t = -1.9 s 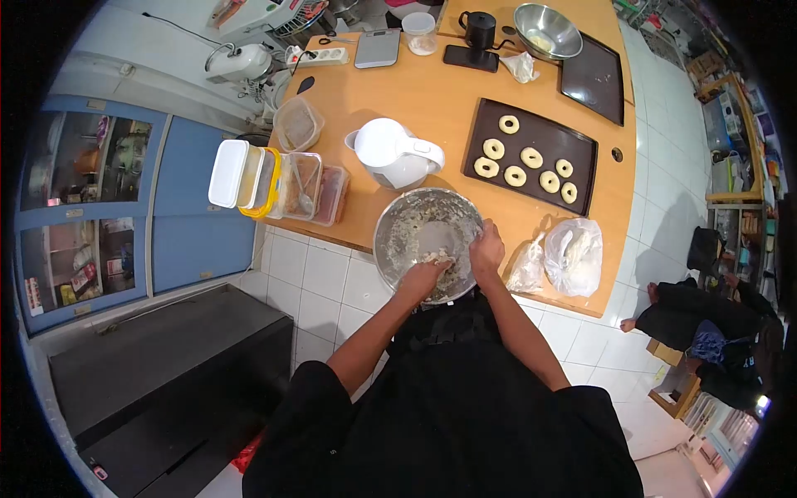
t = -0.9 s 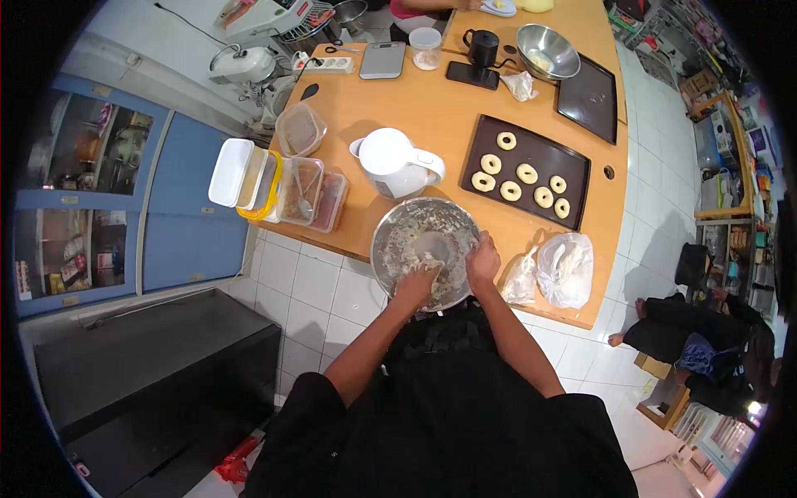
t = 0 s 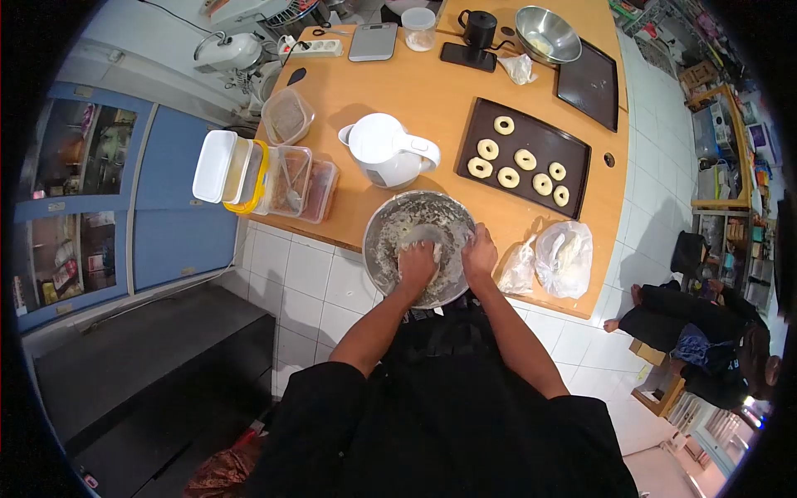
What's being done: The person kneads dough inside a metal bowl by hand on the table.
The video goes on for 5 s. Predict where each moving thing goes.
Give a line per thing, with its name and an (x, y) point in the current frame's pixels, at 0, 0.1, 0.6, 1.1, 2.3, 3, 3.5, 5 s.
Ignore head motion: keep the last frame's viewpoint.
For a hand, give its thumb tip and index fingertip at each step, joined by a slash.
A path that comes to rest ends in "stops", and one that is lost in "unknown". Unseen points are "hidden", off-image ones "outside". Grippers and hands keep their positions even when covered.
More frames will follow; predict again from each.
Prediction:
lump of dough: (423, 254) (425, 255) (430, 256) (435, 280) (438, 267) (433, 272) stops
left hand: (432, 257)/(427, 245) (433, 250)/(429, 237) (434, 245)/(432, 224) (439, 286)/(434, 262) (435, 276)/(444, 252) (436, 286)/(440, 251) (429, 280)/(426, 259) (419, 283)/(430, 248)

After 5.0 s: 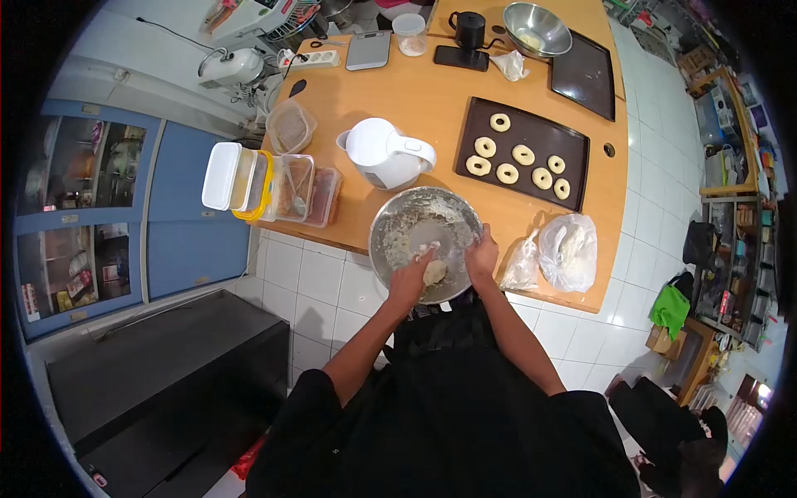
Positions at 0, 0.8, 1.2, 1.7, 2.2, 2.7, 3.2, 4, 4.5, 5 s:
lump of dough: (432, 271) (438, 253) (440, 259) (432, 276) (440, 276) (407, 251) (413, 264) (436, 262) (422, 269) (420, 275)
left hand: (422, 282)/(431, 246) (449, 259)/(445, 229) (449, 265)/(438, 234) (434, 284)/(440, 267) (442, 281)/(448, 262) (413, 262)/(409, 239) (414, 278)/(428, 253) (444, 270)/(449, 239) (427, 277)/(432, 255) (418, 286)/(425, 259)

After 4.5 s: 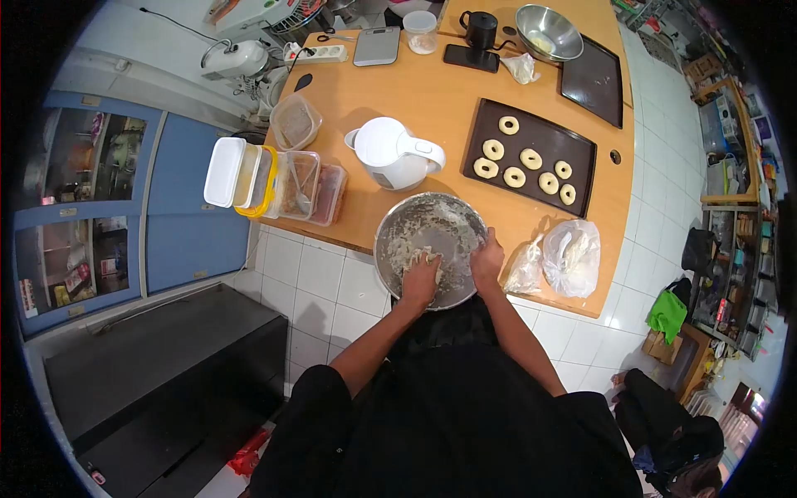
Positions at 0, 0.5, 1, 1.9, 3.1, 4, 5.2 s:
lump of dough: (427, 270) (426, 277) (431, 275) (424, 277) (428, 253) (426, 273) (421, 277)
left hand: (432, 279)/(438, 257) (423, 288)/(431, 261) (434, 284)/(443, 270) (429, 294)/(432, 269) (448, 235)/(435, 218) (428, 282)/(424, 255) (423, 293)/(425, 265)

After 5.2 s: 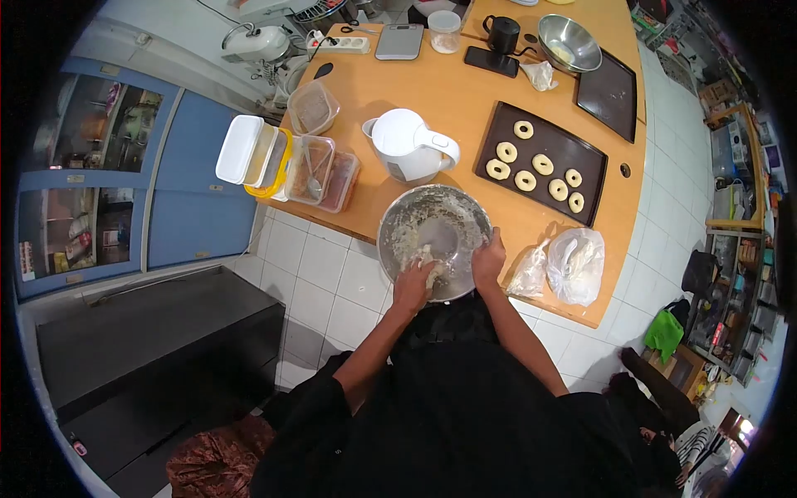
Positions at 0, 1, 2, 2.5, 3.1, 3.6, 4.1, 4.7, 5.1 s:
lump of dough: (426, 271) (435, 269) (446, 260) (441, 281) (450, 267) (434, 262) (440, 259) (448, 259) (452, 271)
left hand: (426, 287)/(431, 260) (428, 274)/(444, 261) (460, 267)/(452, 235) (436, 292)/(442, 273) (449, 271)/(455, 259) (438, 270)/(444, 249) (431, 270)/(443, 235) (444, 262)/(452, 247) (450, 280)/(457, 260)
right hand: (485, 243)/(492, 230) (484, 242)/(489, 229) (483, 243)/(490, 230) (485, 241)/(490, 229) (489, 239)/(494, 227) (489, 239)/(493, 229) (496, 243)/(503, 233) (496, 254)/(502, 240) (498, 256)/(502, 243)

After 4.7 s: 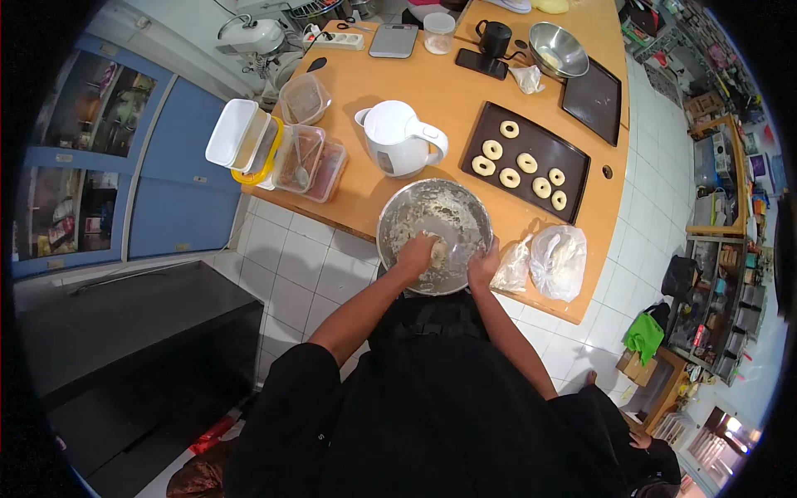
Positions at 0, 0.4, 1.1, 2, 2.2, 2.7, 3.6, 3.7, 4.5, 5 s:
lump of dough: (432, 251) (437, 263) (438, 256) (426, 270) (421, 269) (417, 264) (434, 237) (433, 241) (413, 261) (421, 265)
left hand: (429, 255)/(437, 240) (435, 272)/(442, 252) (442, 257)/(444, 244) (422, 284)/(440, 260) (417, 279)/(432, 255) (417, 278)/(421, 253) (447, 234)/(450, 217) (441, 243)/(448, 224) (412, 273)/(422, 259) (424, 273)/(424, 254)
right hand: (481, 246)/(487, 233) (483, 248)/(487, 236) (479, 252)/(483, 242) (478, 256)/(482, 248) (473, 255)/(477, 247) stops

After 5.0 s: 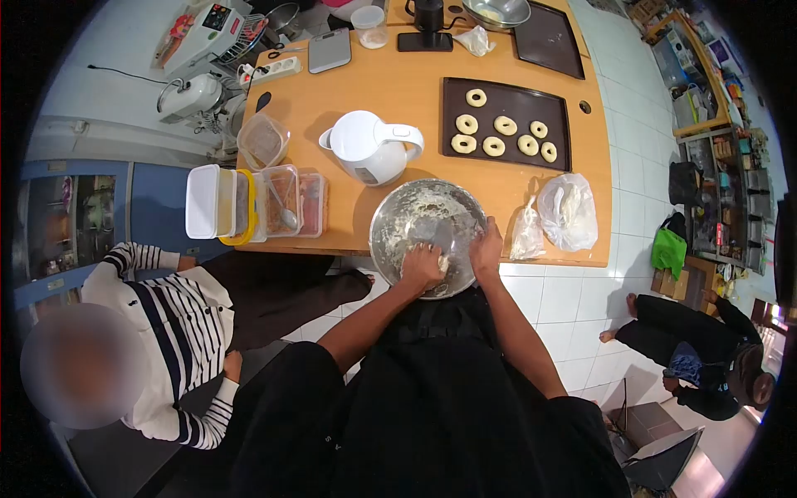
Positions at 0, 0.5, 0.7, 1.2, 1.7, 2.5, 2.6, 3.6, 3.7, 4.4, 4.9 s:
lump of dough: (436, 264) (437, 243) (438, 234) (443, 259) (429, 250) (436, 252) (443, 258) (443, 226) (444, 232) (438, 270) (420, 255)
left hand: (442, 270)/(436, 252) (445, 234)/(445, 217) (444, 221)/(438, 203) (443, 261)/(445, 234) (426, 260)/(433, 233) (443, 263)/(443, 238) (442, 263)/(438, 239) (454, 227)/(444, 202) (453, 238)/(446, 215) (441, 282)/(438, 253) (425, 256)/(423, 243)

